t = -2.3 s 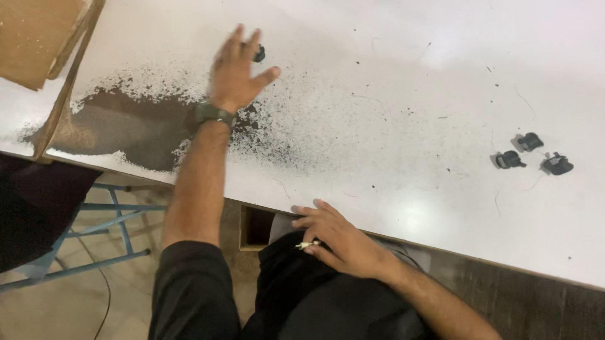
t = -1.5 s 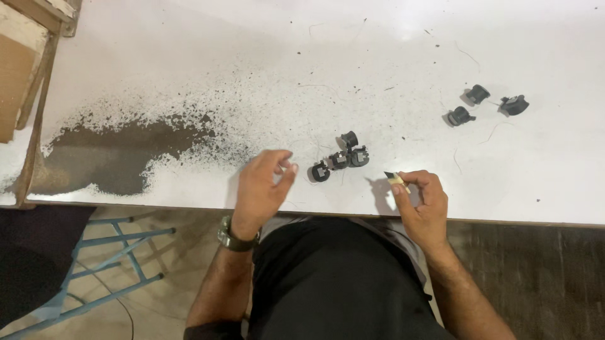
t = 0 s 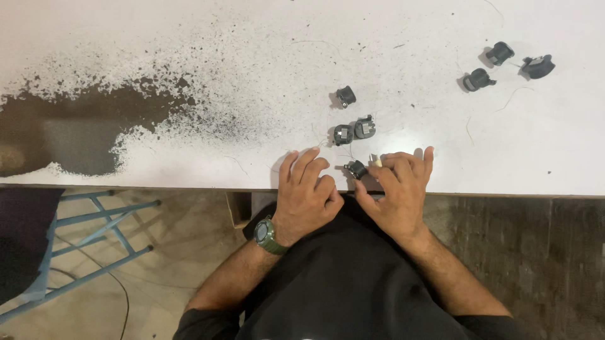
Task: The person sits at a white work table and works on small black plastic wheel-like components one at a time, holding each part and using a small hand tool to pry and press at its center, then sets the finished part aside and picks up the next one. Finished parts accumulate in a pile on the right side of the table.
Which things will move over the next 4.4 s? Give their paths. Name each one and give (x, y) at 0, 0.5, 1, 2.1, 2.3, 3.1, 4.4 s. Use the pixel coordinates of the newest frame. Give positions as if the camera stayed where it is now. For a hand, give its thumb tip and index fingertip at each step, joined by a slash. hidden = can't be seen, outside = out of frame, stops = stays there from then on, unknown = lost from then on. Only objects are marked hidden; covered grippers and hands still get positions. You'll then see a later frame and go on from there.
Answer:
small knife with taped handle: (376, 161) (388, 169) (371, 193) (357, 190) (359, 189) (378, 145) (368, 163)
black plastic coil bobbin: (356, 170) (357, 170) (356, 170) (352, 171) (353, 172) (359, 154) (357, 178)
left hand: (333, 186)/(327, 185) (345, 180)/(345, 174) (346, 182)/(346, 177) (345, 182)/(343, 178) (344, 181)/(344, 175) (351, 170)/(347, 155) (340, 187)/(341, 182)
right hand: (358, 184)/(369, 169) (373, 183)/(374, 173) (362, 188)/(366, 181) (358, 192)/(360, 191) (359, 188)/(358, 186) (359, 180)/(367, 153) (356, 190)/(363, 173)

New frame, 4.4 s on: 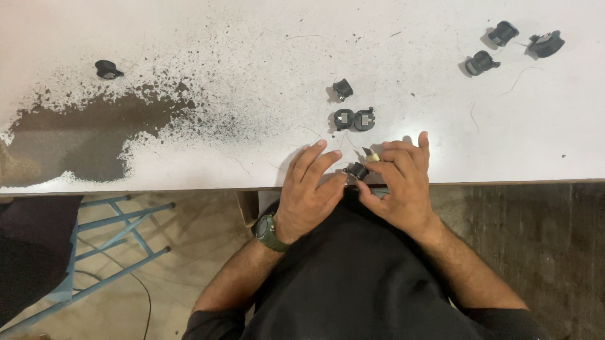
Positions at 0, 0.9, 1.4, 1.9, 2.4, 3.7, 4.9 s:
small knife with taped handle: (372, 156) (369, 192) (376, 192) (419, 141) (372, 144) (393, 149) (380, 189)
black plastic coil bobbin: (356, 172) (360, 173) (364, 172) (583, 58) stops
black plastic coil bobbin: (343, 119) (343, 119) (343, 119) (362, 120) (360, 161) (368, 165) (366, 166)
left hand: (344, 182)/(344, 176) (348, 181)/(342, 178) (357, 183)/(351, 177) (368, 133)/(363, 106) (356, 182)/(342, 153) (360, 175)/(360, 169) (359, 171)/(357, 169)
right hand: (361, 184)/(367, 166) (366, 190)/(368, 183) (378, 181)/(379, 176) (417, 158)/(409, 149) (360, 175)/(364, 150) (375, 178)/(384, 161) (373, 183)/(375, 178)

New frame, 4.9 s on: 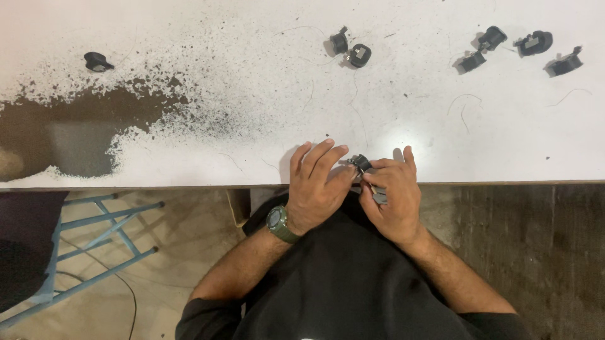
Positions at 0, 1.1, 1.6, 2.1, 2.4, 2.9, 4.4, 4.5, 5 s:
small knife with taped handle: (372, 189) (366, 179) (376, 145) (372, 150) (374, 152) (371, 154) (436, 140) (419, 142) (386, 140)
black plastic coil bobbin: (360, 164) (355, 160) (364, 161) (358, 163) (363, 164) (362, 169) (479, 77) stops
black plastic coil bobbin: (359, 56) (359, 56) (359, 56) (359, 56) (359, 56) (359, 56) (359, 56) (359, 56) (351, 145)
left hand: (352, 171)/(350, 168) (333, 173)/(331, 160) (367, 152)/(348, 146) (347, 165)/(342, 145) (349, 168)/(349, 159) (351, 168)/(351, 161) (359, 119)/(335, 87) (368, 89)/(336, 68) (349, 155)/(346, 138)
right hand: (365, 183)/(368, 178) (368, 175)/(364, 174) (360, 173)/(369, 154) (356, 175)/(366, 158) (357, 175)/(368, 159) (357, 179)/(365, 161) (426, 147)/(435, 137) (420, 150)/(428, 139) (376, 171)/(376, 147)

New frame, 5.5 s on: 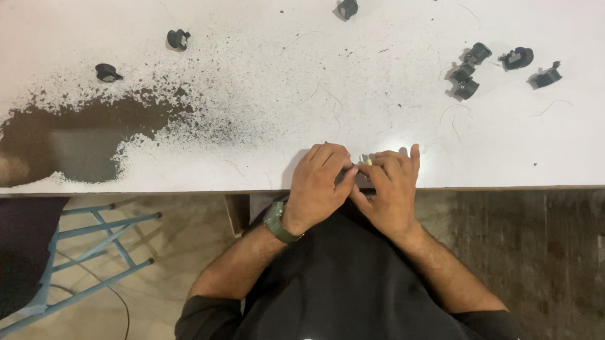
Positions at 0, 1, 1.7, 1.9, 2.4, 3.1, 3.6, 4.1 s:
small knife with taped handle: (367, 161) (363, 193) (374, 169) (361, 155) (372, 171) (358, 191) stops
left hand: (353, 173)/(346, 167) (339, 176)/(340, 171) (327, 182)/(326, 176) (328, 188)/(327, 182) (318, 208)/(316, 198) (333, 181)/(335, 177) (328, 184)/(331, 179) (328, 170)/(328, 168)
right hand: (352, 183)/(360, 167) (356, 189)/(360, 182) (363, 181)/(359, 171) (345, 182)/(354, 162) (358, 186)/(362, 176) (351, 191)/(353, 183) stops

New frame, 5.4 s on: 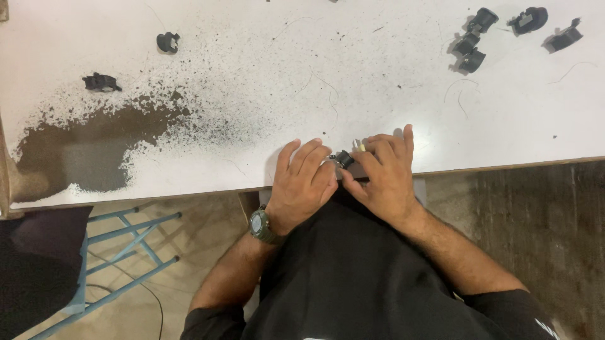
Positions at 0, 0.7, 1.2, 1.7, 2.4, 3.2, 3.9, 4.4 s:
small knife with taped handle: (360, 147) (363, 179) (360, 185) (359, 183) (353, 181) (357, 140) (356, 151) (359, 150)
left hand: (331, 170)/(329, 164) (339, 170)/(339, 164) (333, 168)/(334, 163) (335, 171)/(335, 169) (336, 170)/(335, 164) (335, 169)/(330, 151) (326, 173)/(325, 169) (329, 170)/(326, 164)
right hand: (344, 174)/(353, 154) (358, 180)/(361, 169) (353, 179)/(355, 170) (350, 178)/(350, 170) (353, 180)/(352, 177) (352, 171)/(351, 148) (345, 180)/(348, 158) (348, 178)/(352, 159)

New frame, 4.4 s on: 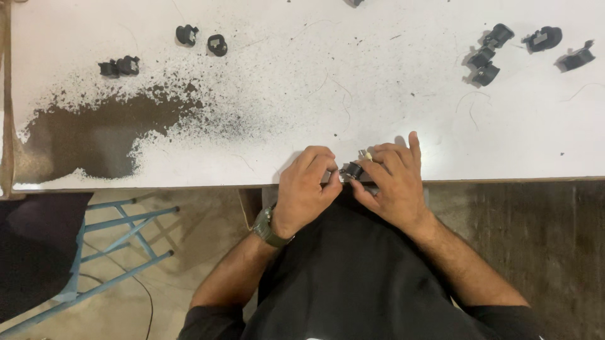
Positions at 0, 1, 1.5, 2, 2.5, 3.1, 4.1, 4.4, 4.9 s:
small knife with taped handle: (367, 155) (371, 189) (419, 137) (407, 136) (374, 144) (371, 189) (370, 194) (358, 188) (363, 186)
black plastic coil bobbin: (351, 171) (356, 172) (550, 62) stops
black plastic coil bobbin: (354, 2) (354, 2) (354, 2) (349, 118) (355, 158) (352, 166) stops
left hand: (337, 172)/(334, 167) (349, 183)/(345, 178) (376, 32)/(337, 18) (351, 124)/(353, 111) (343, 172)/(343, 166) (345, 175)/(344, 169) (343, 176)/(342, 174) stops
right hand: (354, 182)/(360, 163) (365, 185)/(367, 180) (419, 144)/(429, 133) (407, 158)/(399, 146) (358, 172)/(368, 151) (364, 185)/(366, 178) (360, 187)/(362, 183) (359, 190)/(360, 189) (362, 185)/(361, 183)

